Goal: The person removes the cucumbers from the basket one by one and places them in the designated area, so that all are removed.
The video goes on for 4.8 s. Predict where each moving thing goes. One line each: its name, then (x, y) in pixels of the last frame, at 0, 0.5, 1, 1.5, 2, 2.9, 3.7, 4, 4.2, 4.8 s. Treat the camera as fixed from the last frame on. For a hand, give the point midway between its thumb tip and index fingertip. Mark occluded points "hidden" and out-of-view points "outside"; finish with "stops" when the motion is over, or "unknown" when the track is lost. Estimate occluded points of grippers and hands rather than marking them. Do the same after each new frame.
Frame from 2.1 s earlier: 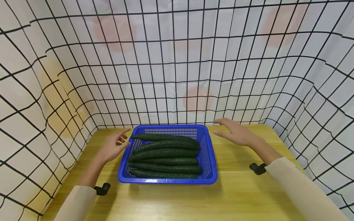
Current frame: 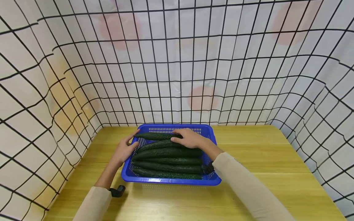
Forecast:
long dark green cucumber: (168, 137) (168, 137) (168, 136) (170, 130) (170, 125) (205, 124) (244, 130) (250, 134) (248, 137) (247, 141)
right hand: (174, 135) (173, 137) (171, 135) (172, 129) (175, 124) (208, 123) (245, 129) (251, 133) (248, 136) (244, 138)

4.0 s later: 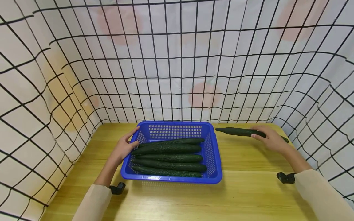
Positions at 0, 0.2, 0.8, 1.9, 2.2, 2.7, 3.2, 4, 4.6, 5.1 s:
long dark green cucumber: (252, 133) (250, 136) (248, 140) (249, 145) stops
right hand: (252, 131) (249, 134) (245, 136) (226, 124) (212, 121) (191, 120) (180, 125) (176, 137) (176, 140) (175, 141)

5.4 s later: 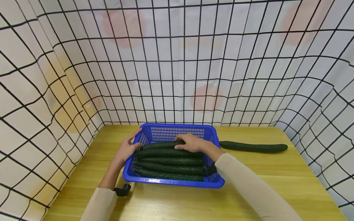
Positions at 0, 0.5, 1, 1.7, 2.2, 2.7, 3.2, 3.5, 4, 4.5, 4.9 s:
curved dark green cucumber: (174, 144) (175, 137) (176, 132) (186, 124) (203, 127) (221, 127) (238, 131) (245, 134) (258, 138) (261, 147) (259, 151)
right hand: (176, 144) (176, 137) (177, 131) (187, 125) (204, 126) (222, 127) (238, 130) (244, 133) (258, 137) (262, 146) (258, 150)

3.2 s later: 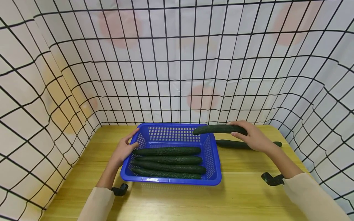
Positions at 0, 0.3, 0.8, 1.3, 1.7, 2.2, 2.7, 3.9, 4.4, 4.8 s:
curved dark green cucumber: (233, 129) (240, 132) (253, 135) (255, 145) (254, 148) (254, 150) stops
right hand: (233, 129) (240, 131) (253, 135) (257, 143) (253, 148) (251, 149) (251, 150) (232, 130) (215, 126) (199, 126)

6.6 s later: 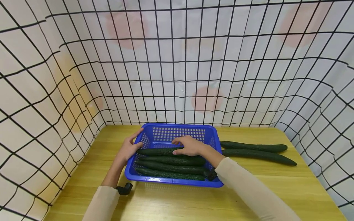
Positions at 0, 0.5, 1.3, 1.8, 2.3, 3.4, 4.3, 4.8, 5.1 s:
thick dark green cucumber: (171, 152) (172, 151) (174, 141) (182, 134) (198, 134) (245, 140) (262, 151) (260, 158) (261, 160)
right hand: (175, 148) (176, 152) (179, 141) (187, 135) (202, 134) (246, 139) (263, 150) (260, 156) (258, 159)

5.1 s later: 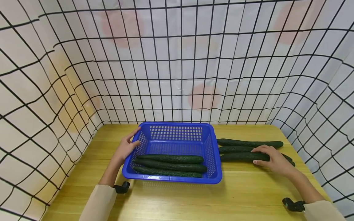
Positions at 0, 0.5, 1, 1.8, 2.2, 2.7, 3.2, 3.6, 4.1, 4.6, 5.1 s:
straight dark green cucumber: (170, 159) (170, 159) (170, 159) (170, 159) (170, 159) (170, 159) (170, 159) (170, 159) (170, 158) (170, 157) (171, 147)
right hand: (255, 156) (254, 155) (241, 138) (204, 129) (190, 129) (176, 136) (171, 144) (171, 150) (173, 158) (173, 157) (172, 147)

